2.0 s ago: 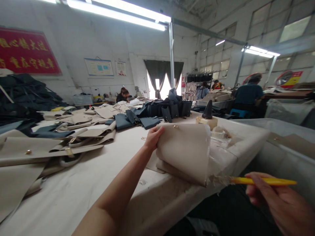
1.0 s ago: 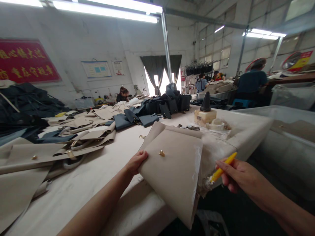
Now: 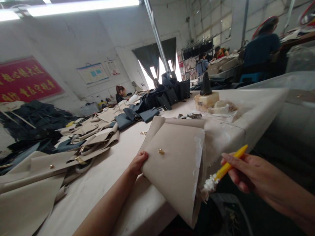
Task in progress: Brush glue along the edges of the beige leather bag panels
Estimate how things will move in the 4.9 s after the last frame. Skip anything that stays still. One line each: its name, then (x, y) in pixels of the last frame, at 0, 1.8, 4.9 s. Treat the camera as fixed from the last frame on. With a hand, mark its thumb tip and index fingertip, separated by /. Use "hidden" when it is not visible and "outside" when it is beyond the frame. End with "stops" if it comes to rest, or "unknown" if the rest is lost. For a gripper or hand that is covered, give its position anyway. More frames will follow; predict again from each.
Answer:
beige leather bag panel with gold stud: (173, 165) (172, 159) (172, 159)
yellow-handled glue brush: hidden (275, 176) (231, 160)
left hand: (147, 153)/(152, 156) (141, 148)/(150, 148) (145, 148)/(153, 148)

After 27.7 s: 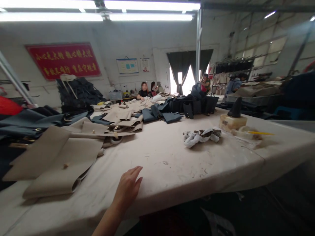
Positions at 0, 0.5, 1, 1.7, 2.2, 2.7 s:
white and dark patterned rag: (198, 138) (198, 138) (195, 139) (151, 143) (200, 173) (260, 158)
left hand: (138, 177)/(142, 168) (131, 178)/(133, 172) (131, 178)/(134, 174) (132, 183)/(134, 176) unknown

